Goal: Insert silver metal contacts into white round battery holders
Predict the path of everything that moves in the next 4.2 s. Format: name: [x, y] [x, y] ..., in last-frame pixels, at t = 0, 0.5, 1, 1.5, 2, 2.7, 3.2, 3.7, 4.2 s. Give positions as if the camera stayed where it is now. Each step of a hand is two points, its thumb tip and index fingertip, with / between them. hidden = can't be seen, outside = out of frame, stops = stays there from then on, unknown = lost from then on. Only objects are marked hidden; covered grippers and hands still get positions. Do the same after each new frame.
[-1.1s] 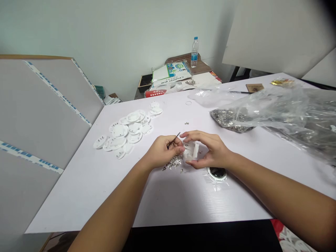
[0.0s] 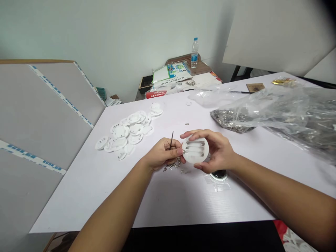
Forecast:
white round battery holder: [195, 150] [195, 152] [195, 155] [195, 145] [191, 149] [191, 149] [190, 149] [191, 150] [192, 136]
thin dark metal tool: [171, 142] [171, 141] [172, 142] [170, 139] [179, 150] [180, 151] [182, 150] [180, 147] [177, 143]
left hand: [183, 151]/[180, 155] [184, 153]/[178, 157] [186, 154]/[178, 159] [182, 140]/[182, 146] [178, 149]/[184, 150] [179, 150]/[184, 152] [174, 152]/[180, 155] [174, 154]/[179, 157] [189, 150]/[188, 139]
right hand: [194, 169]/[191, 141] [194, 173]/[191, 144] [193, 175]/[190, 145] [194, 159]/[189, 134] [192, 160]/[184, 142] [192, 161]/[184, 144] [191, 160]/[185, 146] [191, 161]/[186, 146] [190, 137]/[192, 135]

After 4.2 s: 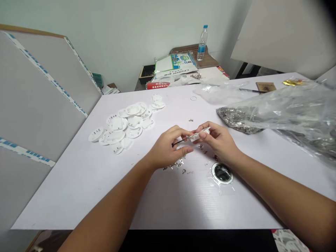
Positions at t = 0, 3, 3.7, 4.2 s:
white round battery holder: hidden hidden [200, 135] [216, 126]
thin dark metal tool: [181, 141] hidden [159, 121] [169, 130]
left hand: [195, 150]/[194, 137] [150, 126]/[144, 121] [170, 124]/[165, 123] [176, 134]/[176, 133]

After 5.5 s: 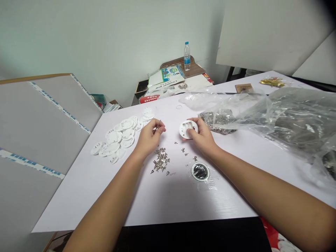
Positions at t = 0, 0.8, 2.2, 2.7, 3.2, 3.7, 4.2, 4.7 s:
white round battery holder: [188, 130] [178, 140] [175, 142] [175, 142] [174, 143] [174, 143] [175, 144] [174, 147]
thin dark metal tool: [159, 127] [157, 140] [155, 140] [154, 140] [155, 140] [159, 141] [159, 141] [156, 141]
small silver metal contact: [164, 130] [168, 141] [167, 143] [168, 143] [168, 144] [170, 145] [169, 145] hidden
left hand: [164, 127]/[164, 128] [165, 141]/[168, 140] [168, 142]/[165, 142] [168, 142]/[165, 141] [169, 143]/[166, 141] [171, 142]/[167, 142] [169, 143]/[169, 142] [169, 143]/[165, 145]
right hand: [188, 130]/[188, 122] [177, 142]/[177, 132] [176, 143]/[180, 137] [176, 144]/[179, 138] [175, 146]/[177, 139] [175, 147]/[178, 139] [176, 143]/[180, 136] [170, 161]/[168, 132]

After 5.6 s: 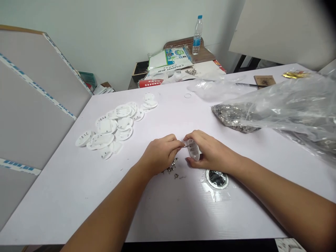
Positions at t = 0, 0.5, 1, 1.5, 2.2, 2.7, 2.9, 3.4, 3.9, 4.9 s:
thin dark metal tool: [183, 146] [183, 147] [184, 148] hidden hidden hidden hidden [177, 134] [175, 148] [180, 145]
left hand: [177, 148]/[185, 147] [170, 149]/[178, 154] [170, 153]/[176, 154] [172, 154]/[180, 153] [176, 152]/[182, 156] [173, 155]/[180, 157] [175, 156]/[182, 157] [169, 138]/[176, 136] [168, 142]/[177, 141] [171, 148]/[180, 145]

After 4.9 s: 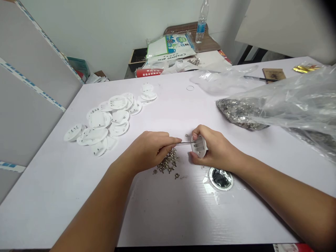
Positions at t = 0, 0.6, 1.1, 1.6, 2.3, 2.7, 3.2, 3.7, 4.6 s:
white round battery holder: [198, 146] [198, 146] [198, 146] [198, 147] [199, 147] [206, 135] [208, 134] [203, 143] [203, 146]
thin dark metal tool: [182, 143] [185, 145] [184, 145] [185, 145] [187, 146] [173, 137] [176, 149] [181, 133] [182, 137]
small silver metal contact: hidden hidden hidden hidden hidden hidden hidden [183, 142] [192, 145]
left hand: [171, 145]/[182, 142] [171, 146]/[186, 145] [172, 146]/[186, 145] [172, 148]/[186, 147] [173, 147]/[186, 145] [169, 143]/[171, 143] [172, 155]/[173, 159] [189, 141]/[182, 144] [190, 148]/[190, 145]
right hand: [193, 154]/[195, 141] [193, 154]/[195, 141] [194, 155]/[196, 142] [193, 155]/[196, 142] [194, 154]/[197, 141] [195, 143]/[204, 129] [195, 142]/[205, 128] [193, 152]/[201, 136] [193, 152]/[200, 140]

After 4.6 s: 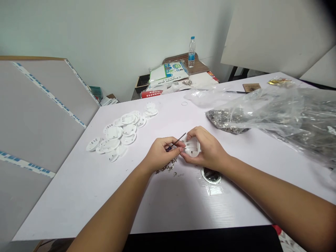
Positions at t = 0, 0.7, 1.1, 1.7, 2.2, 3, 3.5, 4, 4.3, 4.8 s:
white round battery holder: [192, 146] [190, 149] [191, 148] [192, 151] [193, 151] [194, 150] [193, 150] [193, 151] [194, 151] [198, 156]
small silver metal contact: [185, 147] [186, 149] [186, 149] [186, 151] [186, 154] [185, 150] [186, 151] [186, 153] [187, 154] [188, 159]
left hand: [183, 149]/[184, 147] [186, 150]/[183, 150] [185, 149]/[184, 151] [185, 151]/[183, 155] [187, 154]/[182, 155] [185, 149]/[183, 153] [185, 152]/[183, 154] [186, 153]/[183, 154] [188, 156]/[181, 154] [187, 159]/[180, 159]
right hand: [185, 152]/[189, 142] [182, 156]/[187, 145] [183, 154]/[189, 144] [184, 154]/[188, 146] [181, 160]/[190, 148] [182, 156]/[191, 145] [183, 155]/[190, 146] [182, 157]/[191, 147] [182, 160]/[191, 147] [182, 170]/[197, 151]

